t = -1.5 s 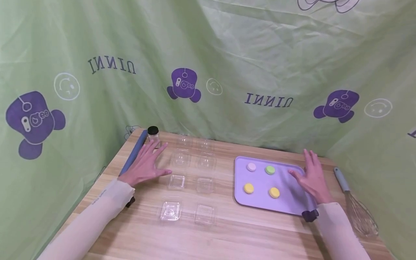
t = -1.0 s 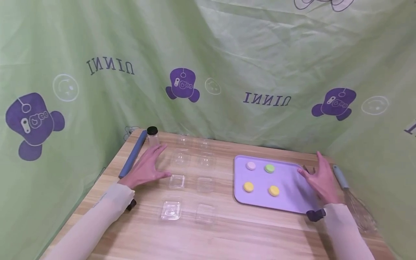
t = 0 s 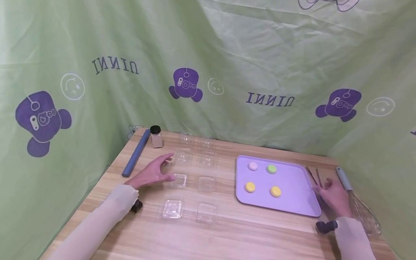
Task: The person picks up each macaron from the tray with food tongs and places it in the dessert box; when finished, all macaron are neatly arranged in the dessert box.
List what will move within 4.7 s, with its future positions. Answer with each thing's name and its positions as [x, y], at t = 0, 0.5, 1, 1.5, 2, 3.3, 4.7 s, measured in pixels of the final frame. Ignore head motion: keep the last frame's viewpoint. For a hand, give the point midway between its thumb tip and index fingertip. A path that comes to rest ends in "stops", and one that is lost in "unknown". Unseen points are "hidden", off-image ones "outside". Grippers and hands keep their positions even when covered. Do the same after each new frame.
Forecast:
metal food tongs: [318, 183] [318, 183] [320, 184] [323, 184] [326, 174] [294, 154] [264, 168]
left hand: [173, 166] [175, 170] [176, 171] [175, 171] [176, 173] [176, 178] [176, 179]
right hand: [325, 183] [324, 186] [322, 188] [332, 186] [333, 176] [298, 155] [270, 170]

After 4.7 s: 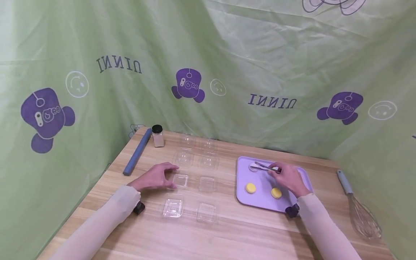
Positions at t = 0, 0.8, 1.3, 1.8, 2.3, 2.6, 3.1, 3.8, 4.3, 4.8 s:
metal food tongs: [266, 168] [266, 170] [267, 170] [274, 160] [271, 146] [260, 141] [235, 137] [202, 148] [193, 163] [191, 173]
pink macaron: [254, 167] [254, 167] [254, 167] [262, 153] [258, 137] [247, 132] [220, 128] [188, 145] [178, 162] [178, 173]
right hand: [271, 172] [270, 174] [270, 173] [277, 163] [273, 149] [263, 142] [238, 139] [205, 151] [195, 165] [193, 174]

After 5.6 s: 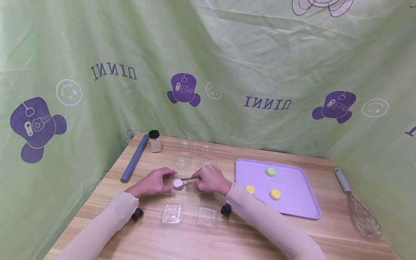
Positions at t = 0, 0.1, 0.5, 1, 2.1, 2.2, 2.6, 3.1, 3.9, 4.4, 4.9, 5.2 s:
metal food tongs: [188, 181] [188, 181] [188, 181] [189, 178] [207, 153] [211, 151] [230, 142] [258, 142] [280, 156] [285, 168] [283, 173] [282, 175]
right hand: [192, 182] [191, 182] [192, 182] [192, 179] [209, 156] [212, 153] [232, 144] [259, 143] [283, 157] [288, 171] [288, 177] [287, 180]

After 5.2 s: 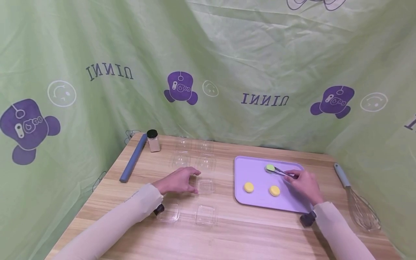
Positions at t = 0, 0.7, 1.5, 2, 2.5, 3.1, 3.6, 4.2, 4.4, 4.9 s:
metal food tongs: [281, 172] [282, 173] [282, 172] [286, 164] [282, 151] [256, 148] [235, 159] [220, 177] [218, 178] [213, 182]
green macaron: [270, 168] [270, 168] [271, 167] [273, 157] [269, 142] [243, 140] [221, 153] [207, 175] [205, 178] [201, 183]
right hand: [286, 177] [286, 177] [287, 176] [290, 167] [285, 153] [260, 150] [238, 161] [224, 178] [220, 180] [216, 183]

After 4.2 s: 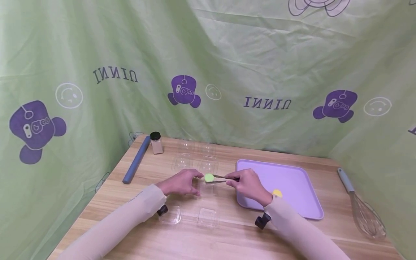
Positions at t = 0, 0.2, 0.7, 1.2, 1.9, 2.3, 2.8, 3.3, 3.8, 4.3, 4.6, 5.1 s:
metal food tongs: [222, 179] [220, 181] [215, 184] [216, 184] [220, 180] [226, 170] [241, 165] [257, 166] [265, 171] [267, 183] [265, 189] [263, 192]
green macaron: [209, 178] [207, 180] [203, 185] stops
left hand: [201, 187] [202, 187] [201, 187] [202, 187] [201, 182] [187, 178] [173, 197] [168, 209] [167, 212] [171, 212] [171, 212] unknown
right hand: [226, 181] [222, 183] [218, 186] [219, 187] [223, 182] [229, 172] [242, 168] [259, 168] [268, 173] [270, 185] [268, 192] [267, 195]

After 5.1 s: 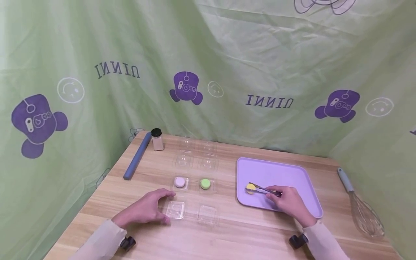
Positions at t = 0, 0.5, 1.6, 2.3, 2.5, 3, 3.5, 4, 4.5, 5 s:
metal food tongs: [264, 190] [264, 191] [265, 190] [272, 171] [269, 165] [252, 164] [219, 173] [196, 190] [187, 204] [186, 207]
yellow macaron: [250, 188] [251, 188] [252, 185] [260, 161] [257, 157] [237, 155] [203, 168] [180, 189] [174, 206] [174, 209]
right hand: [268, 194] [267, 195] [268, 193] [275, 174] [272, 169] [254, 166] [221, 176] [198, 192] [189, 207] [189, 208]

